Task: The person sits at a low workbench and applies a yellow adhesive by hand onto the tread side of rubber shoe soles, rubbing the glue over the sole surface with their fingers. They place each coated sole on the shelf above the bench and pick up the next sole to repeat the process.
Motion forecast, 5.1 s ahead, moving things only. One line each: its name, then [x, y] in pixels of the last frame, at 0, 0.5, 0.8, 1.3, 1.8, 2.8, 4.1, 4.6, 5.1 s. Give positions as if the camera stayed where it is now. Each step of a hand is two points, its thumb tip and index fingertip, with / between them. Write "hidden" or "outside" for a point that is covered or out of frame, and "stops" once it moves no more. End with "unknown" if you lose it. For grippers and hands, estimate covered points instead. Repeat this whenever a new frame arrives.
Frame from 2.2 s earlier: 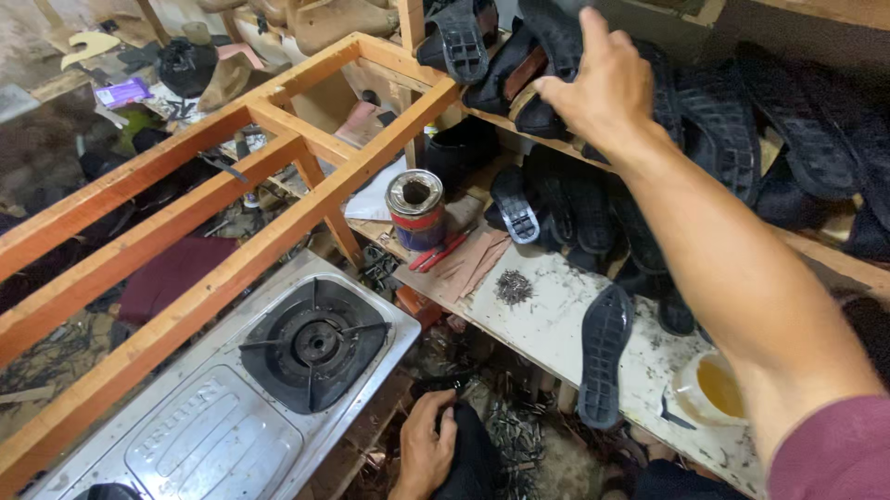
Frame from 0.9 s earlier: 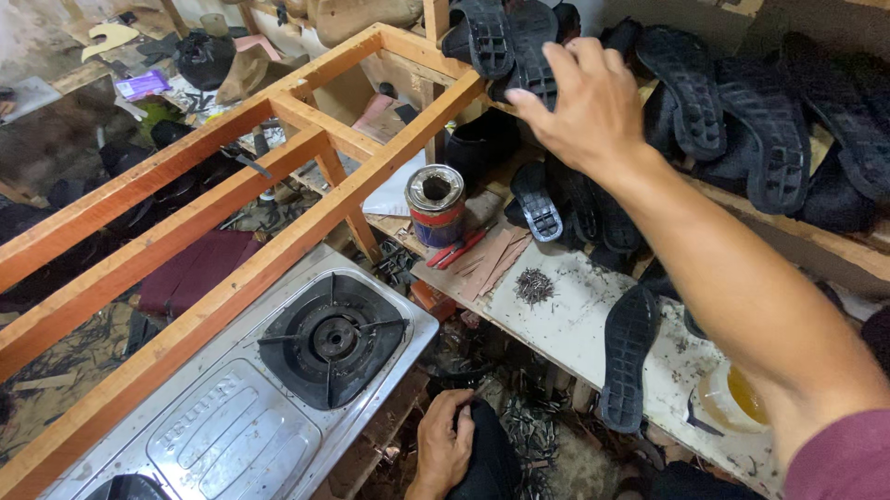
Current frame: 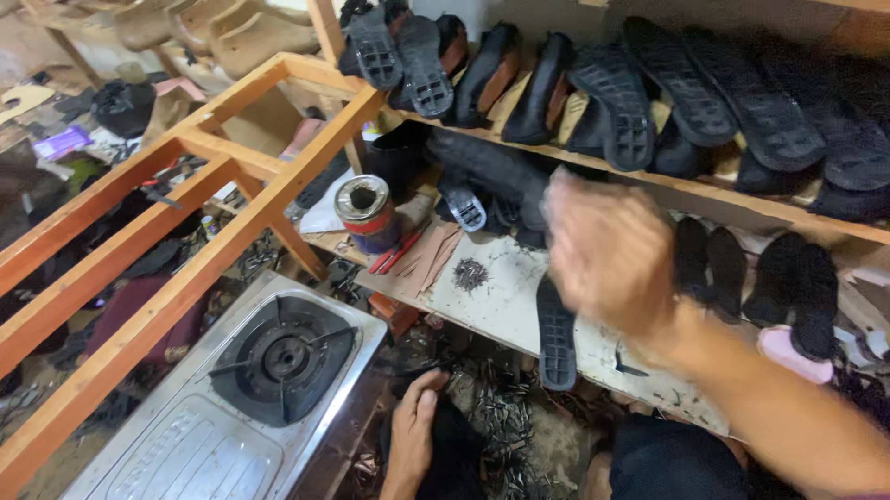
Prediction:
black rubber shoe sole: [556, 331] [556, 331] [558, 315] [673, 390] [537, 412] [570, 469] [561, 439] [561, 430] [553, 420]
black rubber shoe sole: [498, 169] [475, 421] [496, 389] [528, 307] [539, 309] stops
left hand: [431, 386]/[441, 372] [480, 400]/[504, 409] [487, 354]/[499, 352] [503, 279]/[482, 272] [523, 411]/[532, 408] [557, 457]/[570, 423] [550, 413]/[555, 386] [555, 452]/[553, 407] [545, 459]/[547, 397]
right hand: [564, 221]/[557, 206] [574, 423]/[572, 378] [548, 382]/[536, 346] [707, 390]/[733, 362] [578, 499]/[581, 467] [620, 429]/[595, 406] [605, 468]/[588, 461] [623, 387]/[631, 354] [642, 386]/[645, 380]

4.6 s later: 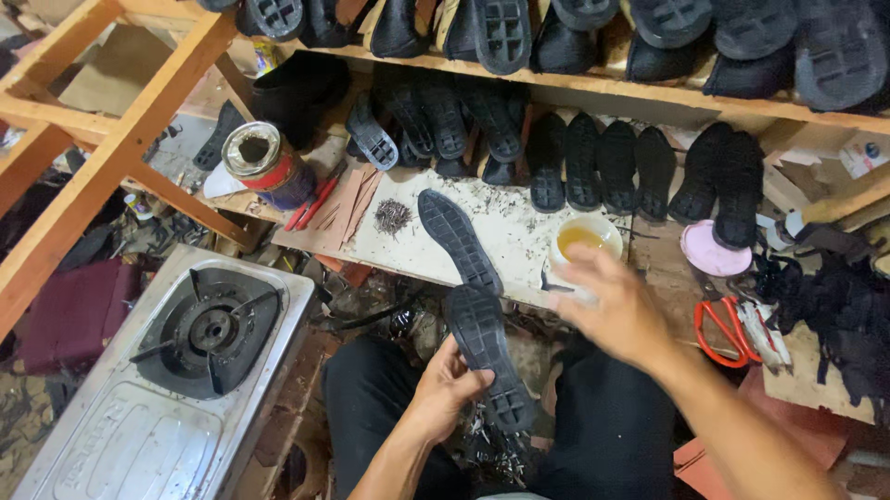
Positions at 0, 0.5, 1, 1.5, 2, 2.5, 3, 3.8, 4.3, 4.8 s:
black rubber shoe sole: [488, 356] [478, 349] [494, 349] [491, 336] [449, 306] [484, 322] [519, 371] [492, 366] [495, 363] [476, 374]
left hand: [491, 375]/[489, 334] [479, 384]/[480, 326] [491, 373]/[499, 322] [493, 359]/[494, 308] [478, 337]/[458, 294] [499, 384]/[498, 332] [520, 393]/[525, 340] [489, 368]/[498, 323] [494, 370]/[496, 322] [476, 368]/[477, 335]
right hand: [551, 305]/[558, 271] [571, 300]/[575, 294] [542, 361]/[519, 358] [534, 363]/[513, 359] [535, 367]/[518, 345] [545, 361]/[560, 283] [540, 336]/[525, 286] [536, 367]/[516, 339] [540, 369]/[503, 352] [585, 278]/[596, 264]

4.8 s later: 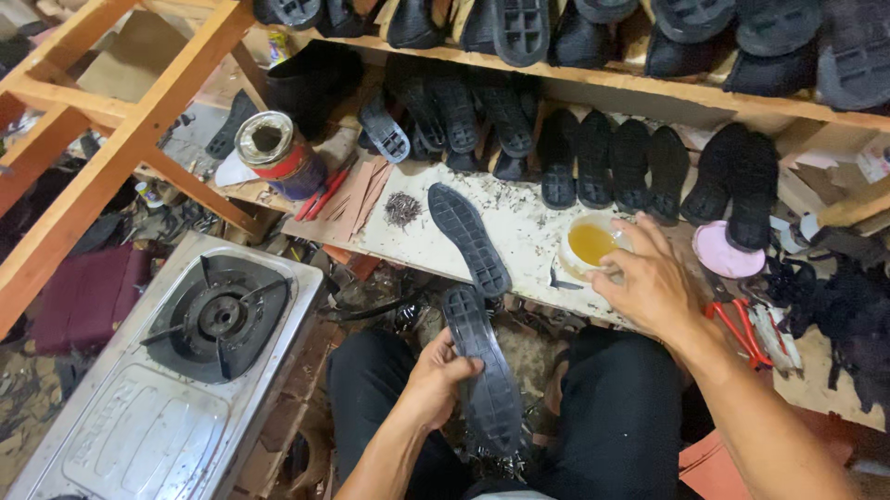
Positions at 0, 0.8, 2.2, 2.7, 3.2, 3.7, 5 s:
black rubber shoe sole: [481, 368] [485, 351] [481, 346] [491, 424] [492, 271] outside outside
black rubber shoe sole: [520, 26] [520, 26] [520, 26] [520, 26] [520, 26] [520, 26] [482, 34]
left hand: [481, 362]/[483, 330] [486, 347]/[480, 307] [473, 387]/[481, 319] [449, 445]/[487, 411] [383, 347]/[376, 323] [388, 348]/[387, 333] [389, 338]/[383, 322]
right hand: [594, 276]/[605, 263] [549, 393]/[523, 373] [555, 383]/[538, 348] [574, 421]/[514, 349] [532, 272]/[499, 195] outside [497, 103]/[503, 19]

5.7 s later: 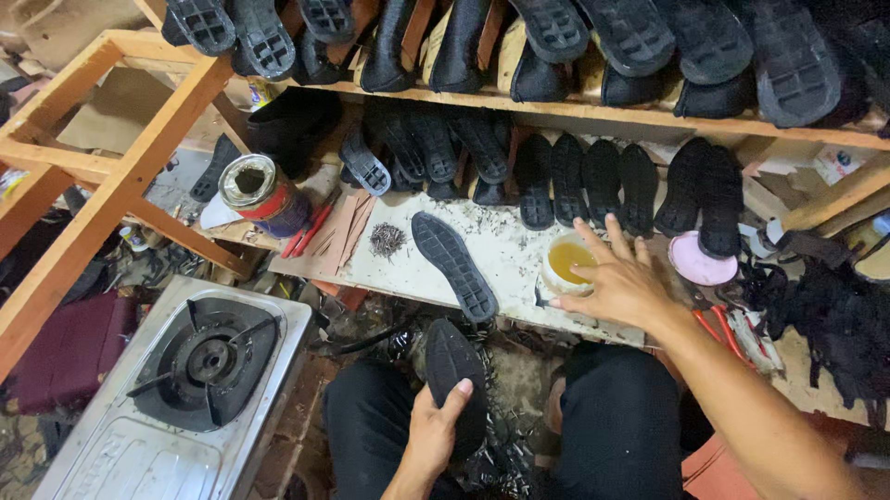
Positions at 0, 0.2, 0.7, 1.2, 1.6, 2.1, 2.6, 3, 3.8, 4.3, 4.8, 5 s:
black rubber shoe sole: [455, 382] [450, 377] [495, 395] [482, 381] [461, 357] [472, 379] [483, 386] [483, 382] [465, 351] [473, 380] [511, 390] [489, 372]
left hand: [464, 385]/[470, 376] [454, 385]/[462, 371] [490, 400]/[503, 359] [474, 367]/[481, 336] [434, 340]/[462, 330] [484, 400]/[486, 364] [491, 415]/[494, 361] [488, 397]/[492, 349] [474, 354]/[460, 323] [453, 416]/[472, 371] [507, 416]/[512, 376] [490, 396]/[492, 364]
right hand: [562, 310]/[574, 273] [572, 293]/[590, 284] [536, 364]/[510, 345] [529, 398]/[507, 398] [514, 416]/[497, 360] [556, 296]/[568, 257] [550, 371]/[532, 351] [537, 390]/[512, 383] [524, 410]/[496, 410] [571, 363]/[569, 287] [525, 354]/[512, 308] [554, 288]/[568, 255]

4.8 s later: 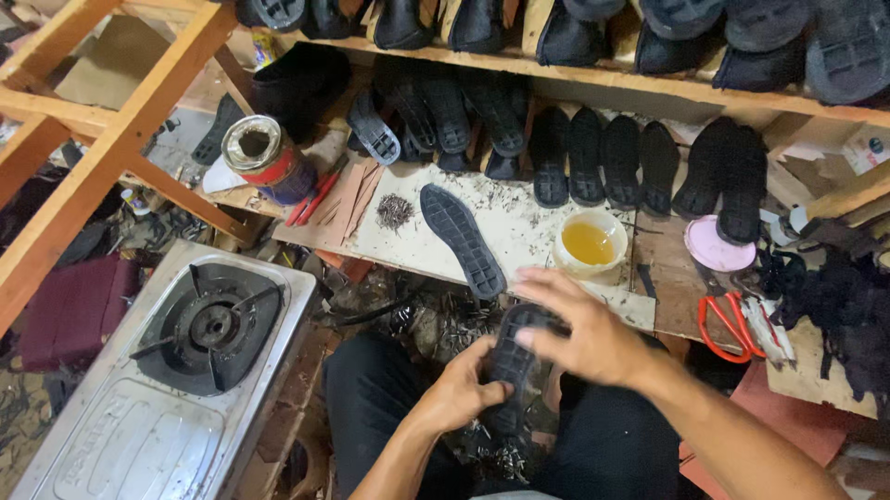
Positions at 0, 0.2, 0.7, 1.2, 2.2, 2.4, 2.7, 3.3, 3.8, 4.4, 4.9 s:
black rubber shoe sole: [515, 368] [493, 350] [492, 360] [507, 379] [504, 369] [500, 368] [478, 357] [493, 360] [480, 327] [503, 383] [479, 393]
left hand: [509, 394]/[517, 354] [493, 373]/[496, 342] [486, 368]/[490, 317] [502, 391]/[514, 334] [501, 386]/[504, 318] [492, 384]/[499, 321] [470, 356]/[479, 327] [493, 386]/[499, 327] [485, 349]/[473, 291] [484, 417]/[512, 362] [443, 401]/[458, 348]
right hand: [532, 334]/[521, 287] [564, 268]/[580, 235] [560, 331]/[547, 308] [564, 326]/[532, 304] [545, 354]/[520, 325] [550, 352]/[525, 339] [580, 307]/[560, 293] [542, 368]/[510, 334] [541, 373]/[513, 365] [560, 395]/[520, 338] [534, 413]/[485, 342]

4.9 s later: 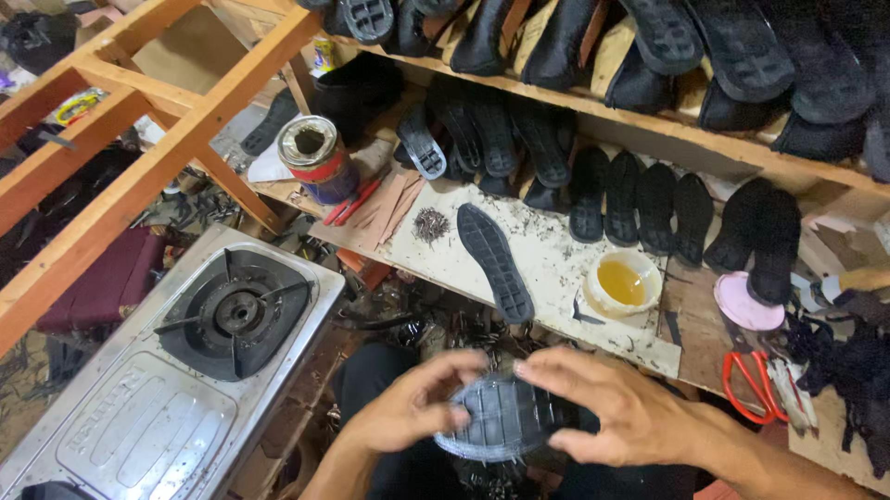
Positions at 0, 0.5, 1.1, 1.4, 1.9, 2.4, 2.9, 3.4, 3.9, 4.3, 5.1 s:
black rubber shoe sole: [494, 262] [494, 262] [494, 262] [494, 262] [494, 262] [494, 262] [493, 250] [435, 365] [459, 386] [504, 408] [481, 370]
black rubber shoe sole: [501, 417] [512, 57] outside outside outside outside [489, 14] [489, 14] [489, 14] [489, 14] hidden
left hand: [459, 420]/[479, 368] [396, 357]/[397, 343] [401, 358]/[403, 347] [401, 358]/[403, 347] [401, 357]/[403, 346] [401, 356]/[404, 346] [398, 354]/[400, 344] [439, 343]/[455, 328] [462, 379]/[473, 371] [500, 394]/[516, 379] [452, 332]/[480, 329]
right hand: [553, 445]/[514, 366] [523, 97]/[537, 6] outside outside outside unknown

